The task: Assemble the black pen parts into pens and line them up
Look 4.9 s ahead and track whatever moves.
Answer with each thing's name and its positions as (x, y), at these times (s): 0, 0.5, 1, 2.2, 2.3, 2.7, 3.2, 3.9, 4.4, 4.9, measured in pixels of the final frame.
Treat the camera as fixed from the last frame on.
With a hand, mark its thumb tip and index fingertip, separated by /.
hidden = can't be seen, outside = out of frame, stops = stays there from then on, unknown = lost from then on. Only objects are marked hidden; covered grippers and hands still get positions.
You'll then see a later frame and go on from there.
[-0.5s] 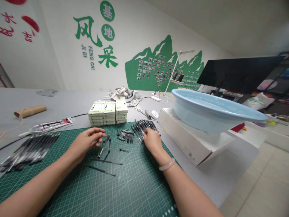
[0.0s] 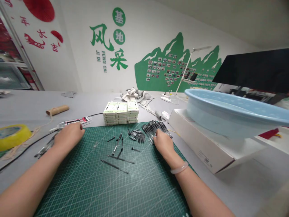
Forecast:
black gel pen: hidden hidden (116, 140) (131, 155) (131, 154) (130, 155) (131, 149) (125, 137) (153, 135) hidden
left hand: (85, 129)/(82, 131) (85, 133)/(79, 138) (122, 133)/(118, 136) (136, 153)/(134, 152) (136, 153)/(134, 152) (135, 151)/(135, 152) (134, 146)/(133, 146) (129, 138)/(128, 137) (113, 134)/(113, 133) unknown
right hand: (156, 137)/(157, 136) (154, 135)/(155, 134) (147, 138)/(142, 133) (144, 134)/(143, 131) (144, 135)/(142, 132) (139, 140)/(137, 135) (139, 137)/(139, 128) (130, 151)/(133, 149) (157, 134)/(157, 133) (156, 135)/(158, 132)

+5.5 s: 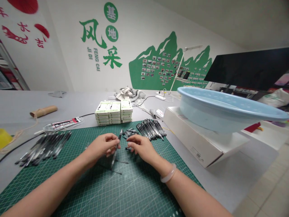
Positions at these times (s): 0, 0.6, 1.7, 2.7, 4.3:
black gel pen: (116, 149) (133, 149) (135, 145) (133, 146) (145, 132)
black pen cap: hidden hidden (119, 130) (126, 135) hidden
left hand: (122, 140)/(119, 147) (128, 147)/(125, 152) (119, 129)/(119, 125) (124, 132)/(124, 129) unknown
right hand: (128, 144)/(127, 142) (128, 141)/(129, 141) (132, 140)/(130, 137) (130, 140)/(131, 139) (147, 132)/(148, 131)

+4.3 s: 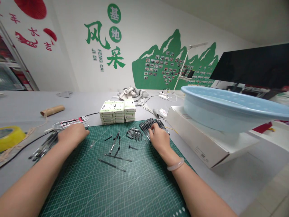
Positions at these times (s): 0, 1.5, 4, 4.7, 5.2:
black gel pen: hidden (140, 138) (149, 130) hidden hidden
black gel pen: hidden hidden hidden (134, 143) (153, 128)
right hand: (150, 130)/(151, 130) (137, 137)/(137, 139) (150, 133)/(152, 130) (129, 144)/(129, 138) (150, 126)/(150, 125)

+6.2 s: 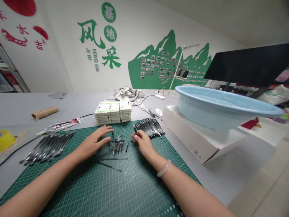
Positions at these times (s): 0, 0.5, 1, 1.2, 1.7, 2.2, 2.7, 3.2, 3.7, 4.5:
black gel pen: (137, 135) (127, 136) (131, 135) (135, 135) (126, 143) (124, 144) (123, 145) (123, 145) (140, 131) hidden
pile of black pen caps: (117, 145) (117, 146) (123, 145) (114, 146) stops
black pen cap: hidden hidden hidden (113, 141) (110, 130) (112, 133) (116, 139) (117, 140) hidden hidden
left hand: (111, 140)/(114, 133) (114, 139)/(115, 133) (122, 146)/(118, 147) (120, 141)/(118, 143) (111, 132)/(111, 124) (111, 132)/(112, 130) (114, 137)/(115, 136) (114, 137)/(117, 137) (95, 126)/(97, 125) unknown
right hand: (135, 137)/(134, 138) (125, 139)/(123, 143) (129, 137)/(127, 140) (132, 135)/(130, 137) (123, 145)/(122, 151) (122, 146)/(123, 153) (121, 146)/(122, 153) (120, 146)/(118, 151) (140, 133)/(141, 130) (145, 133)/(146, 131)

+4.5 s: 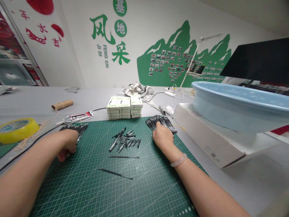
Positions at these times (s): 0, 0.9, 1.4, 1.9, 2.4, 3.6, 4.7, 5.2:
black gel pen: (114, 144) (114, 143) (116, 143) (108, 132) (109, 143) stops
right hand: (157, 130)/(158, 127) (145, 132)/(145, 130) (142, 136)/(140, 133) (140, 139)/(136, 135) (139, 140)/(137, 140) (138, 139)/(135, 138) (144, 127)/(143, 133) (138, 131)/(138, 135)

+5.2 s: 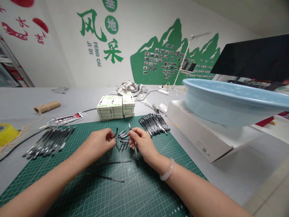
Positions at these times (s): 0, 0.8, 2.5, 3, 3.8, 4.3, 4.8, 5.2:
black gel pen: (134, 142) (127, 141) (148, 126) hidden hidden hidden hidden hidden
black gel pen: hidden hidden hidden (114, 136) (132, 143) (131, 146) (133, 148) (129, 142)
left hand: (115, 142)/(113, 142) (122, 134)/(120, 132) (72, 135)/(65, 135) (113, 136)/(110, 139) (122, 148)/(126, 143) (119, 135)/(121, 133) (117, 131)/(115, 126) (122, 134)/(121, 131)
right hand: (129, 131)/(129, 136) (123, 140)/(123, 145) (150, 126)/(151, 125) (129, 134)/(128, 135) (133, 129)/(134, 133) (129, 132)/(130, 135) (124, 138)/(126, 140) (123, 140)/(126, 139)

